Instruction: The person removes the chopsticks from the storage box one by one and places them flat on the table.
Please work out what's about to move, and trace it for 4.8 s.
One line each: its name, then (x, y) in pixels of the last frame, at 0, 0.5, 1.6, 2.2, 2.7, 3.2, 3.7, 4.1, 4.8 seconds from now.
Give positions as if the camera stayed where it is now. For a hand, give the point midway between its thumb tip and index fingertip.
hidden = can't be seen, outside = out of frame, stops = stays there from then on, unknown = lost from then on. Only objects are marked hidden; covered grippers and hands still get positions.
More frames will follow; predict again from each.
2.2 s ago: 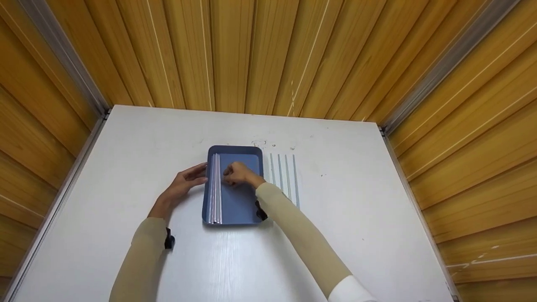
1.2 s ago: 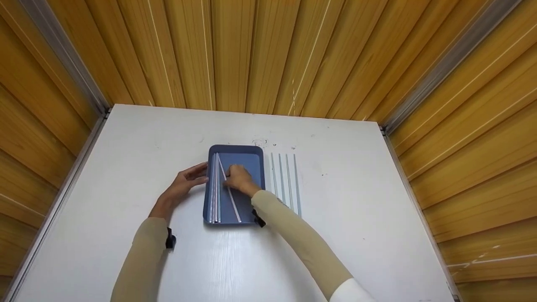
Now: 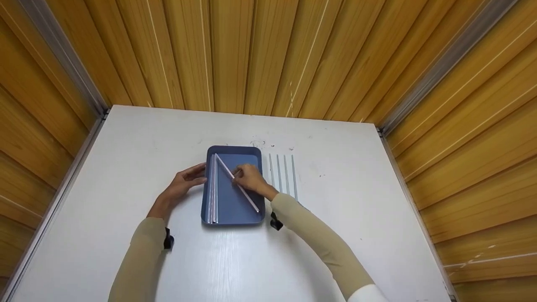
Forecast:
pink chopstick: (237, 183) (246, 178) (290, 175) (302, 181) (304, 185) stops
right hand: (237, 180) (245, 176) (290, 169) (303, 174) (306, 178) (306, 182) (305, 183) (308, 179) (288, 156)

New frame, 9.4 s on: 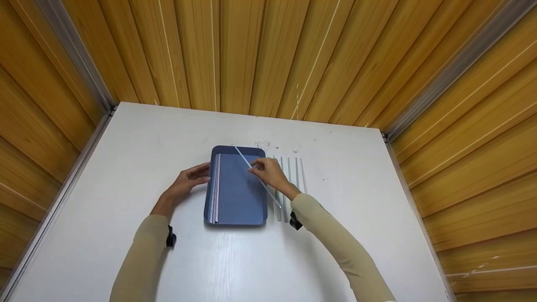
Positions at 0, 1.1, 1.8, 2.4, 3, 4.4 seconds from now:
light blue chopstick: (258, 178) (303, 176) (314, 183) (315, 188) (314, 190) (313, 192)
right hand: (254, 170) (302, 166) (316, 175) (318, 180) (316, 182) (308, 171)

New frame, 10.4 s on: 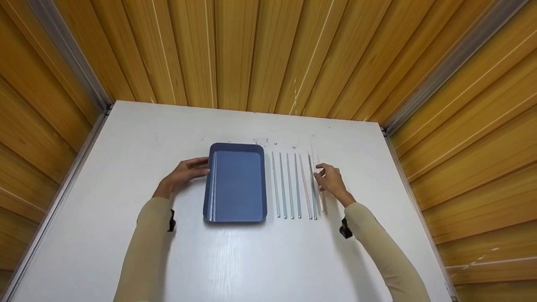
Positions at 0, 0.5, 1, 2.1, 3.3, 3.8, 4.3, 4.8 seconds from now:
pink chopstick: (319, 174) (321, 184) stops
purple chopstick: (215, 185) (215, 185) (215, 185) (215, 185) (215, 185) (215, 185) (225, 186) (233, 184)
right hand: (320, 173) (324, 180) (324, 184) (317, 163) (226, 174) (222, 174) (226, 177) (232, 177)

